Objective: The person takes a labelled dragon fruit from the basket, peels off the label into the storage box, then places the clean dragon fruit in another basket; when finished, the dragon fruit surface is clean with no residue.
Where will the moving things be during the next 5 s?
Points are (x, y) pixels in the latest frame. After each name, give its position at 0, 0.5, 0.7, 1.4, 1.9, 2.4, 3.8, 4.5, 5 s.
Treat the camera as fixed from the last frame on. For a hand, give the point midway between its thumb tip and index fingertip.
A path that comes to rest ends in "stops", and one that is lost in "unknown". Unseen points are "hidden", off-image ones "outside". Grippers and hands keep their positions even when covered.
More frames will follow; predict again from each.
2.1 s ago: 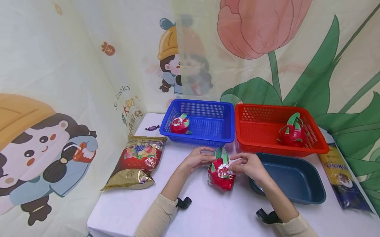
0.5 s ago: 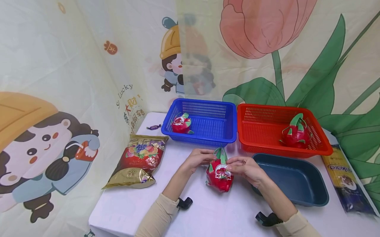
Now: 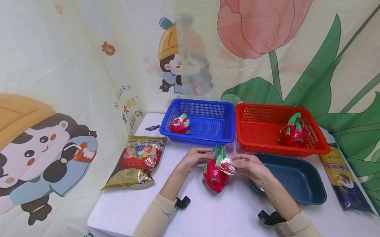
red and white sticker label: (227, 167) (247, 161) (255, 163) (276, 171) (276, 175) stops
right hand: (231, 160) (252, 155) (260, 156) (280, 164) (281, 168) (281, 169) (242, 148) (222, 152) (228, 152)

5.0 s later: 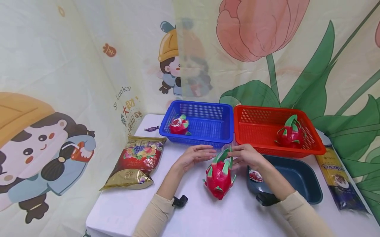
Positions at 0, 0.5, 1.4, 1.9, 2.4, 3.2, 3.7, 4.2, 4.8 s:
red dragon fruit: (219, 179) (240, 165) (267, 131) (271, 130) (272, 133) (267, 133) stops
left hand: (210, 151) (215, 152) (229, 151) (235, 146) (237, 146) (236, 145) (236, 147) (212, 147) (178, 141)
right hand: (227, 153) (248, 138) (276, 113) (278, 112) (277, 118) (275, 118) (279, 112) (270, 105) (224, 113)

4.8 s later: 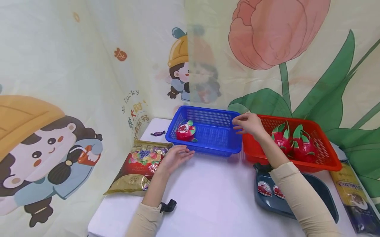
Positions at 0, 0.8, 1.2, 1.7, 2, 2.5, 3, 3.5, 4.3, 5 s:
red dragon fruit: (186, 132) (186, 132) (186, 132) (185, 133) (186, 133) (187, 132) (192, 126) (204, 127) (222, 153) (230, 181)
red and white sticker label: (183, 129) (183, 129) (183, 129) (183, 129) (184, 129) (186, 128) (193, 121) (205, 123) (224, 155) (232, 185)
left hand: (185, 148) (171, 141) stops
right hand: (232, 121) (201, 127) (195, 126) (193, 126) (194, 126) (193, 126) (198, 119) (213, 119) (233, 145) (240, 172)

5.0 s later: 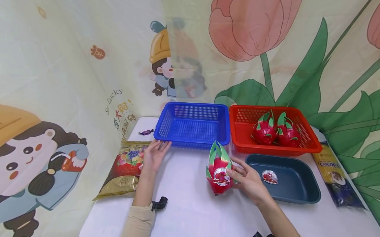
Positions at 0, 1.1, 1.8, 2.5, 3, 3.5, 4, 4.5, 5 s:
red and white sticker label: (221, 177) (217, 176) (214, 169) (219, 170) stops
left hand: (159, 139) (160, 141) (202, 156) (208, 158) (208, 157) stops

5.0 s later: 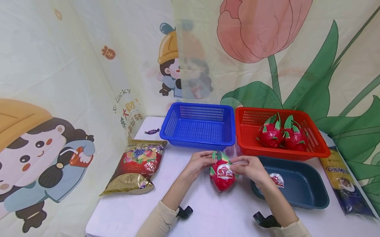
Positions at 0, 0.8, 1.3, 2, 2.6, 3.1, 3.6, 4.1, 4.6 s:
red and white sticker label: (224, 171) (224, 171) (224, 171) (223, 170) (224, 170) (224, 170) (225, 165) (233, 161) (255, 164)
right hand: (230, 164) (227, 161) (224, 161) (224, 159) (225, 161) (226, 161) (227, 159) (236, 153) (257, 155)

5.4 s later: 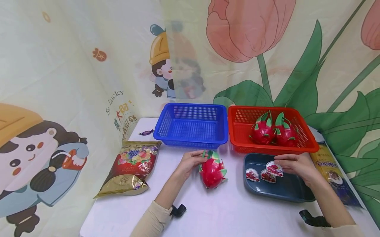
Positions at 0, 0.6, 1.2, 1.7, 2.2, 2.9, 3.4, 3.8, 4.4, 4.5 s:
red and white sticker label: (274, 169) (286, 174) stops
right hand: (275, 159) (286, 164) (283, 165) (282, 166) (286, 165) (264, 151) (236, 152) (228, 150) (217, 154) (216, 154)

